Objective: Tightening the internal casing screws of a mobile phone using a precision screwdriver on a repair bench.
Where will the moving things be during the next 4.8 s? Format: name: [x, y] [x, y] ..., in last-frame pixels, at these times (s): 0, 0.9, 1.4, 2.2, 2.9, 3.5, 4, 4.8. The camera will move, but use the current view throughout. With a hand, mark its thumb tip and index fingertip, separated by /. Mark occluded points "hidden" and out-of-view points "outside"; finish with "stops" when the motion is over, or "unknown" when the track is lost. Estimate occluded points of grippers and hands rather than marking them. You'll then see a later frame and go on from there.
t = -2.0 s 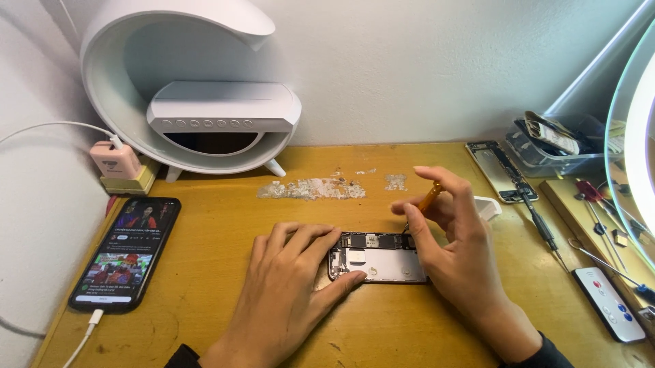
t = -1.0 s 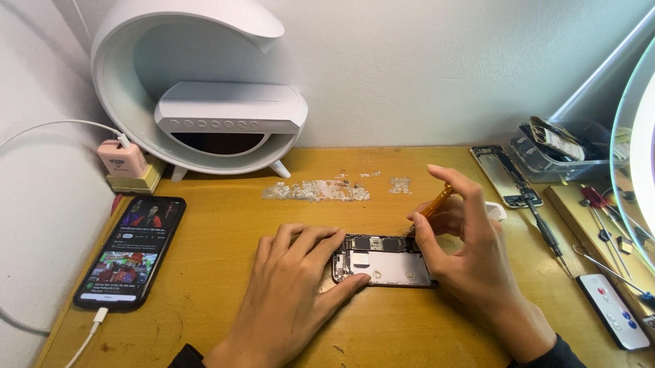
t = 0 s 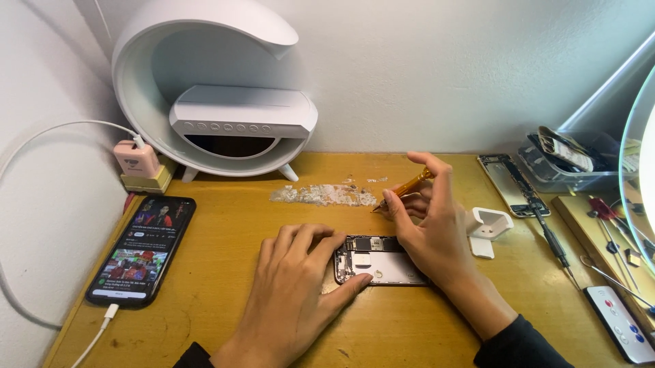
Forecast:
gold precision screwdriver: [403, 190] [391, 221] [390, 224] [391, 224] [391, 225] [390, 226] [445, 218] [443, 219]
left hand: [368, 279]/[345, 239] [352, 264]/[346, 253] [353, 263]/[345, 260] [353, 262]/[344, 258] [352, 264]/[346, 259] [358, 269]/[349, 252] [362, 269]/[344, 236] [360, 269]/[343, 238]
right hand: [387, 196]/[410, 159] [366, 229]/[398, 185] [364, 229]/[396, 188] [367, 230]/[398, 189] [367, 230]/[397, 189] [367, 232]/[395, 190] [424, 222]/[457, 174] [422, 223]/[449, 179]

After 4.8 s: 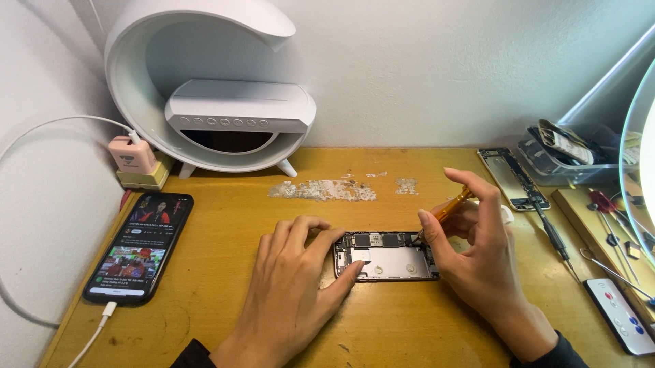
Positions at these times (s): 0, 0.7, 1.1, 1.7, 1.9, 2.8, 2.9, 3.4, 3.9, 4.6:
gold precision screwdriver: [443, 214] [437, 217] [433, 221] [435, 222] [433, 222] [471, 237] stops
right hand: [423, 218]/[450, 173] [421, 228]/[426, 181] [409, 232]/[422, 186] [408, 233]/[423, 192] [416, 232]/[437, 177] [447, 246]/[490, 198] [445, 246]/[488, 197] [442, 244]/[470, 208] [446, 247]/[474, 204] [449, 243]/[472, 202]

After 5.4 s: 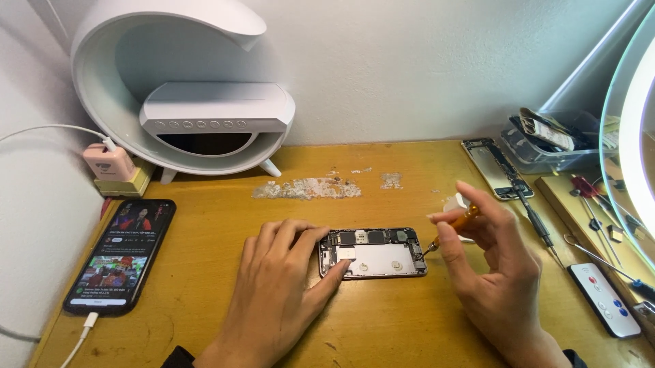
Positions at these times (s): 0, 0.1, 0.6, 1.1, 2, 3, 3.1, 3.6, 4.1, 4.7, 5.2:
gold precision screwdriver: [451, 228] [451, 232] [450, 230] [451, 227] [445, 229] [422, 251] [429, 242] [451, 219] [446, 221] stops
left hand: [348, 266]/[329, 234] [346, 265]/[329, 233] [347, 266]/[328, 234] [345, 265]/[328, 234] [346, 266]/[327, 234] [382, 285]/[367, 287] [380, 289]/[365, 292] [374, 286]/[349, 288] [368, 287]/[346, 284] [362, 286]/[343, 284] [362, 285]/[342, 283]
right hand: [442, 233]/[462, 185] [427, 233]/[454, 193] [432, 237]/[455, 191] [438, 235]/[457, 183] [427, 240]/[451, 185] [408, 257]/[436, 208] [413, 248]/[446, 194] [436, 226]/[466, 177] [426, 227]/[454, 181] [419, 229]/[439, 185] [425, 228]/[436, 187]

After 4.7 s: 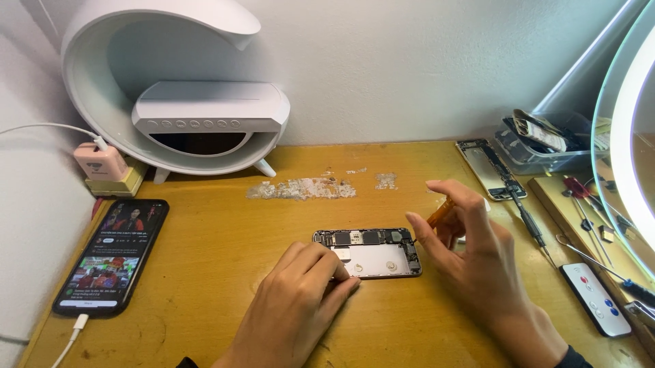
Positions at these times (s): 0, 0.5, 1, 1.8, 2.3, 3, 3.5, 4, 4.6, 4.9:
gold precision screwdriver: [436, 217] [436, 218] [435, 219] [444, 218] [409, 249] [426, 236] [440, 227] stops
left hand: [357, 286]/[338, 284] [356, 285]/[337, 283] [356, 286]/[339, 283] [357, 290]/[339, 282] [372, 297]/[344, 286] [364, 285]/[347, 288] [364, 290]/[337, 292] [359, 293]/[338, 291] stops
right hand: [414, 229]/[434, 185] [420, 228]/[430, 187] [413, 230]/[433, 182] [423, 232]/[449, 178] [392, 260]/[417, 205] [405, 246]/[431, 196] [421, 235]/[440, 187] [411, 240]/[433, 193] [424, 238]/[431, 185] [425, 236]/[432, 187]

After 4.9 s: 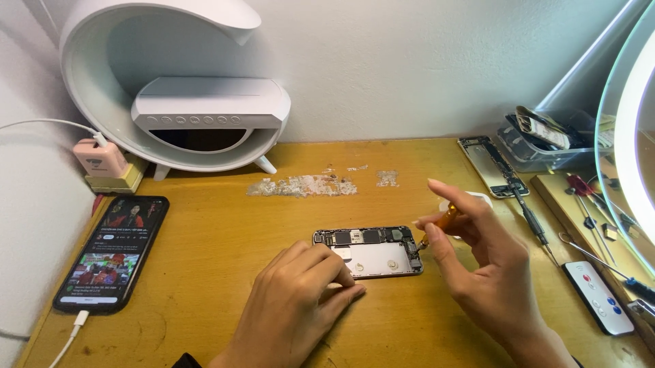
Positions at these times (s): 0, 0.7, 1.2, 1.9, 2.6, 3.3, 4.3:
gold precision screwdriver: [439, 226] [436, 229] [437, 225] [427, 241] [406, 260] [444, 221] [436, 217]
left hand: [361, 293]/[338, 289] [361, 291]/[338, 287] [362, 292]/[339, 288] [370, 296]/[348, 291] [373, 298]/[352, 292] [368, 291]/[343, 288] [364, 291]/[341, 290]
right hand: [428, 234]/[435, 184] [413, 237]/[427, 192] [419, 238]/[431, 183] [403, 253]/[437, 199] [380, 275]/[411, 221] [423, 230]/[452, 183] [415, 228]/[432, 180]

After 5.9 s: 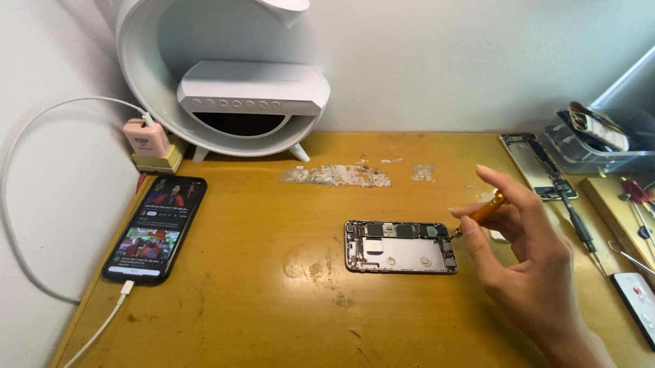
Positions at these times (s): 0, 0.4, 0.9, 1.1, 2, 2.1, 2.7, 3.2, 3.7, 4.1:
gold precision screwdriver: [479, 215] [453, 222] [451, 228] [448, 229] [459, 229] [447, 237] [423, 260] [443, 241] [454, 236] [449, 238]
right hand: [460, 228]/[479, 171] [439, 231]/[456, 181] [433, 238]/[447, 188] [434, 238]/[448, 190] [440, 239]/[466, 187] [435, 244]/[458, 192] [409, 270]/[430, 213] [426, 250]/[450, 201] [438, 241]/[458, 196] [426, 251]/[441, 204]

